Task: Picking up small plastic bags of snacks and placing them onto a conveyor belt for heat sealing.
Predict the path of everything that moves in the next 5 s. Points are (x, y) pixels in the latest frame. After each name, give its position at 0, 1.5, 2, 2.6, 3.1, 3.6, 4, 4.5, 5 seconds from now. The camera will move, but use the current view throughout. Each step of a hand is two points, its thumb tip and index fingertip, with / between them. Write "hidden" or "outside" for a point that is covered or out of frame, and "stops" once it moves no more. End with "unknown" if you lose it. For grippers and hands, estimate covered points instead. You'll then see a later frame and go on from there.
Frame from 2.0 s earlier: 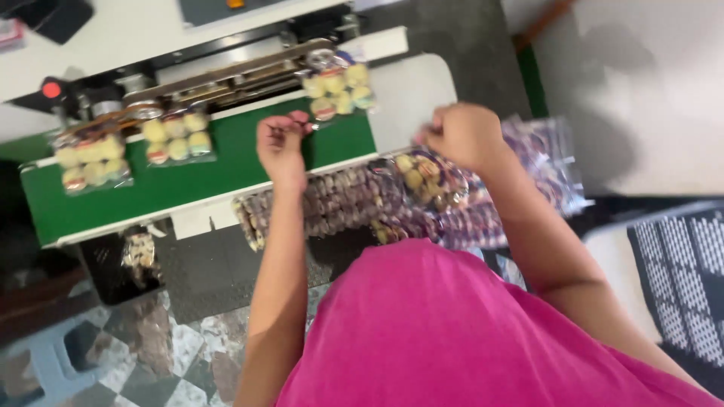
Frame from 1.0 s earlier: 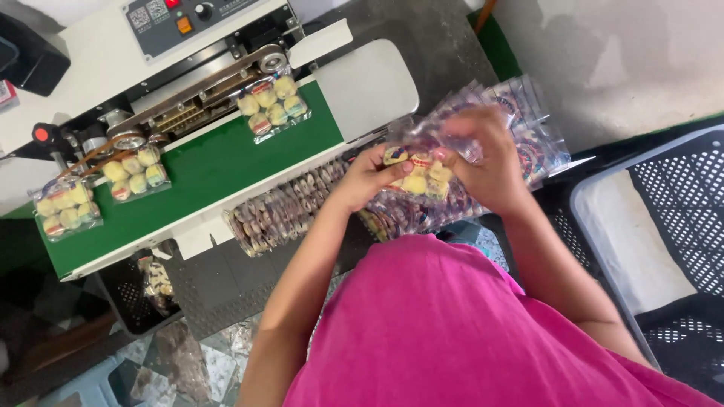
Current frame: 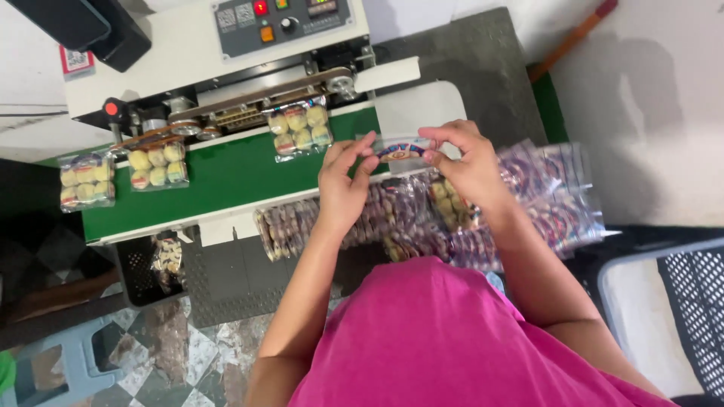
clear bag of yellow snacks: (398, 153) (292, 130) stops
clear bag of yellow snacks: (449, 201) (465, 199) (470, 213) (419, 188) (399, 129) (357, 96) (300, 122) stops
clear bag of yellow snacks: hidden hidden hidden (456, 200) (456, 200) (456, 200) (456, 200) (466, 201) (444, 190)
left hand: (375, 156)/(373, 138) (319, 149)/(315, 148) (433, 184)/(434, 177) (383, 174)/(385, 157) (370, 114)/(357, 122) (331, 145)/(333, 149) (321, 148)/(319, 149) (352, 166)/(353, 165) (416, 164)/(417, 168)
right hand: (426, 152)/(425, 132) (485, 210)/(500, 205) (488, 179)/(497, 180) (446, 167)/(445, 151) (426, 101)/(431, 104) (384, 67)/(393, 73) (476, 170)/(487, 163) (482, 208)/(491, 205) (479, 167)/(480, 168)

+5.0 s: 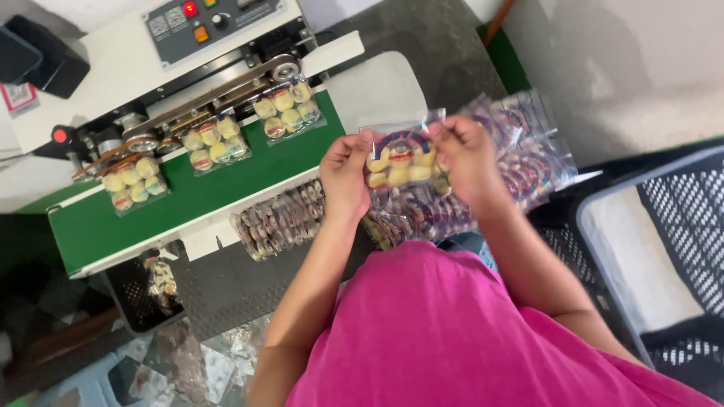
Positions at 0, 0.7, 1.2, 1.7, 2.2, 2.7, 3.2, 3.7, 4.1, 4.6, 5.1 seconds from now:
clear bag of yellow snacks: (403, 157) (349, 117) (330, 63) (233, 111) stops
clear bag of yellow snacks: hidden hidden hidden (443, 167) (443, 167) (448, 156) (385, 151) (343, 109) (333, 71) (285, 66) (227, 104)
left hand: (370, 136)/(372, 140) (324, 126)/(323, 118) (303, 90)/(291, 88) (304, 167)/(307, 166) (386, 163)/(391, 164) (387, 173)/(393, 174) (359, 133)/(350, 142) (327, 126)/(321, 111) (313, 79)/(301, 87) (303, 140)/(303, 141) (377, 160)/(380, 159)
right hand: (432, 128)/(434, 128) (373, 108)/(373, 101) (355, 41)/(358, 45) (393, 85)/(401, 86) (476, 162)/(507, 139) (470, 147)/(471, 146) (406, 120)/(411, 118) (374, 107)/(371, 93) (369, 49)/(370, 53) (339, 51)/(349, 50) (472, 158)/(496, 143)

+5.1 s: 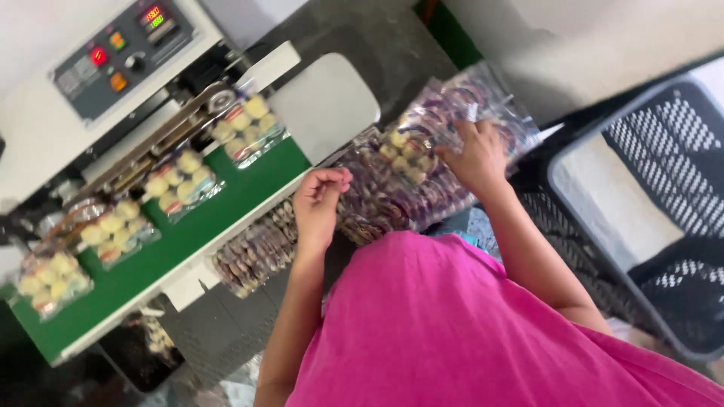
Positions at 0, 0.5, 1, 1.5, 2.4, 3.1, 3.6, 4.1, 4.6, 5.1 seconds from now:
clear bag of yellow snacks: (412, 151) (402, 162) (332, 167) (301, 146) (172, 169) stops
clear bag of yellow snacks: hidden hidden hidden hidden hidden (428, 138) (333, 165) (278, 142) (249, 92) (242, 124)
left hand: (338, 179)/(341, 178) (373, 160)/(367, 149) (293, 171)/(291, 170) (273, 152)/(270, 153) (270, 199)/(269, 198) (361, 166)/(360, 159) (304, 147)/(293, 159) (265, 152)/(260, 145) (236, 126)/(226, 127) (276, 177)/(274, 178)
right hand: (434, 151)/(454, 130) (417, 128)/(426, 128) (355, 141)/(356, 138) (313, 117)/(318, 113) (349, 93)/(357, 91) (436, 127)/(444, 125) (362, 124)/(377, 119) (313, 121)/(313, 116) (274, 52)/(279, 55) (375, 95)/(382, 89)

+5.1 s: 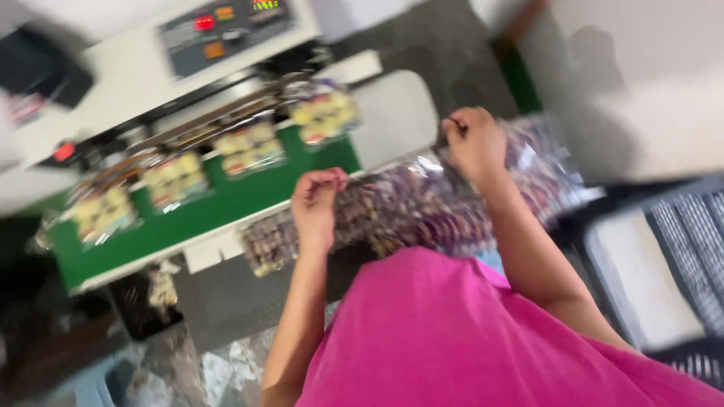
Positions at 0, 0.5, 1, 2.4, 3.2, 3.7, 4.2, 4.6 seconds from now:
clear bag of yellow snacks: (485, 160) (485, 160) (485, 163) (372, 130) (256, 142) stops
clear bag of yellow snacks: hidden hidden hidden (475, 156) (475, 156) (498, 162) (460, 190) (418, 179)
left hand: (336, 176)/(335, 176) (418, 185)/(421, 185) (403, 196)/(404, 192) (336, 110)/(326, 113) (325, 195)/(323, 193) (408, 196)/(408, 192) (427, 165)/(429, 163) (386, 160)/(382, 151)
right hand: (446, 123)/(454, 119) (508, 175)/(536, 162) (508, 160)/(514, 152) (387, 88)/(389, 91) (456, 116)/(469, 110) (515, 167)/(525, 161) (479, 160)/(493, 151) (446, 157)/(448, 159)

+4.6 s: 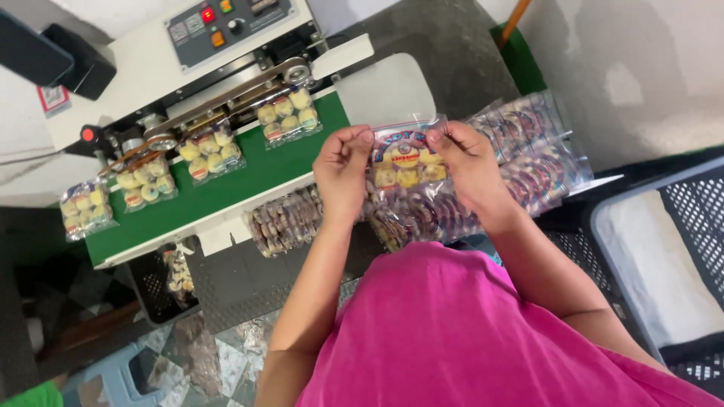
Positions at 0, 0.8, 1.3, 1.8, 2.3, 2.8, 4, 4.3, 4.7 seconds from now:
clear bag of yellow snacks: (406, 156) (341, 111) (344, 77) (206, 156) stops
left hand: (371, 135)/(367, 126) (326, 122)/(321, 112) (317, 84)/(306, 91) (228, 234)/(225, 234) (252, 244)/(246, 237) (253, 251)/(243, 239) stops
right hand: (433, 134)/(435, 136) (375, 105)/(371, 99) (368, 43)/(371, 46) (342, 61)/(345, 66) (274, 233)/(278, 213) (282, 226)/(286, 209) (299, 212)/(306, 208) (299, 209)/(302, 194) (305, 211)/(309, 205)

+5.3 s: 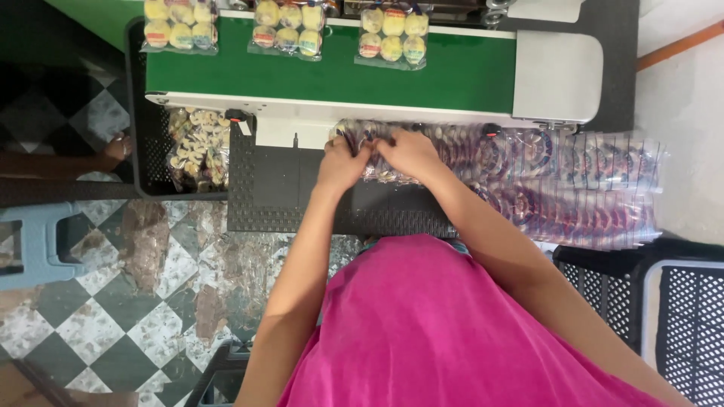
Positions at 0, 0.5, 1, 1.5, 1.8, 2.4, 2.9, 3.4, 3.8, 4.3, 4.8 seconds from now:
bunch of overlapping snack bags: (371, 151) (378, 163) (551, 156) (569, 164) (580, 159) (609, 161) stops
clear bag of yellow snacks: hidden hidden hidden (664, 165) (663, 156) outside (706, 36) (624, 4) outside (592, 18) (592, 18)
clear bag of yellow snacks: hidden hidden hidden hidden hidden (529, 172) (529, 172) (529, 172) (529, 172) (531, 163) (549, 168)
left hand: (372, 145)/(348, 146) (375, 162)/(370, 163) (594, 161)/(557, 169) (596, 137)/(599, 121) (597, 137)/(593, 131) (653, 74)/(614, 79) (550, 63)/(565, 43) (522, 19)/(502, 17) (462, 55)/(456, 49) (458, 54)/(457, 52) (620, 144)/(625, 132)
right hand: (373, 143)/(390, 151) (394, 161)/(399, 169) (596, 165)/(593, 172) (635, 164)/(640, 164) (677, 167)/(697, 165) (683, 99)/(679, 105) (603, 74)/(617, 50) (604, 9)/(599, 14) outside/(571, 7) (590, 147)/(611, 132) (638, 143)/(647, 138)

